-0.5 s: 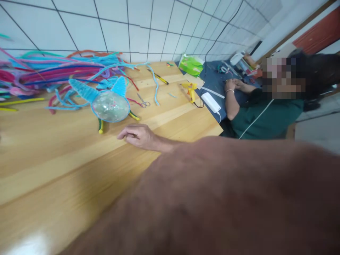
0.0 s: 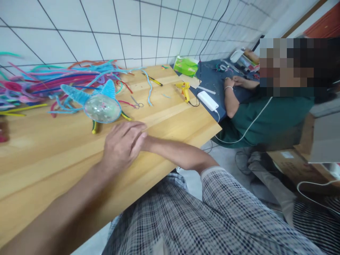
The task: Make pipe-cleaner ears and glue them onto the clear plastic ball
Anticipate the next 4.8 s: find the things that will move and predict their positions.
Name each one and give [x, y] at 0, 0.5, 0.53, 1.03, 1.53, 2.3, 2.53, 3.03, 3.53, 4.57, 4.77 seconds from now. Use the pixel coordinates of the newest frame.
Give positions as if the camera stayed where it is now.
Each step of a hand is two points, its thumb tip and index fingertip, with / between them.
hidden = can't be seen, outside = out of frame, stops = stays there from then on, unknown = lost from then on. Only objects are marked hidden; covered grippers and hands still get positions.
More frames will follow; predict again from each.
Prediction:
left hand: [142, 136]/[146, 131] [133, 138]/[138, 131] [133, 138]/[138, 131] [133, 136]/[136, 130] [112, 131]/[115, 118] unknown

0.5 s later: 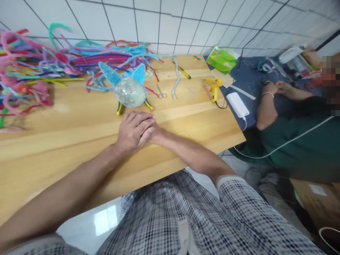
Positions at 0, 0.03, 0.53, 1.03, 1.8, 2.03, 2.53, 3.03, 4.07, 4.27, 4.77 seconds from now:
left hand: [152, 128]/[158, 122] [152, 128]/[158, 122] [153, 126]/[156, 120] [136, 117]/[140, 105] unknown
right hand: [130, 125]/[123, 114] [128, 127]/[122, 118] [132, 126]/[140, 133] [137, 129]/[124, 125] [148, 102]/[144, 104] [150, 103]/[153, 107] [149, 100]/[152, 107] [148, 101]/[156, 108] [135, 103]/[143, 86] stops

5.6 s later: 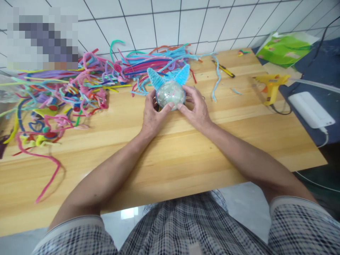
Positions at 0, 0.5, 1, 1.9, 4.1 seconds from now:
left hand: [172, 106]/[157, 90] [166, 100]/[158, 89] [155, 81]/[153, 82] [156, 79]/[159, 81] [175, 106]/[166, 87]
right hand: [176, 107]/[179, 87] [176, 107]/[178, 87] [174, 107]/[175, 88] [175, 109]/[177, 89] [178, 80]/[178, 81]

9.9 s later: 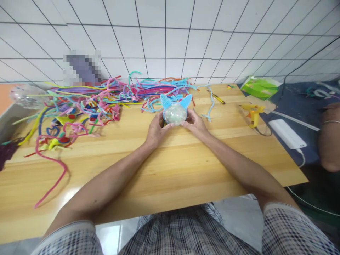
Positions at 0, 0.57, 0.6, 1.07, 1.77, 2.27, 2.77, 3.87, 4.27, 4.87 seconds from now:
left hand: [175, 123]/[167, 111] [174, 123]/[166, 111] [174, 123]/[166, 111] [177, 124]/[166, 110] [167, 116]/[162, 111] [161, 115]/[162, 112] stops

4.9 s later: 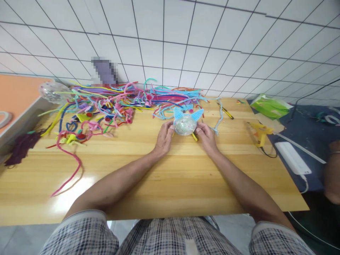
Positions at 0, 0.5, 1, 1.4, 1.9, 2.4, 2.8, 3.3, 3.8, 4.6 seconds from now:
left hand: [173, 125]/[174, 123] [173, 125]/[175, 123] [173, 125]/[175, 123] [173, 125]/[175, 123] [172, 124]/[174, 123] [160, 114]/[166, 114] [130, 83]/[127, 75] [134, 95]/[133, 95] [135, 99]/[129, 90] [136, 100]/[128, 91]
right hand: [197, 128]/[195, 123] [197, 128]/[195, 124] [196, 128]/[196, 124] [196, 128]/[195, 124] [195, 128]/[195, 124] [195, 127]/[194, 123] [195, 128]/[195, 124] [195, 128]/[195, 124] [212, 118]/[213, 116] [133, 83]/[137, 85]

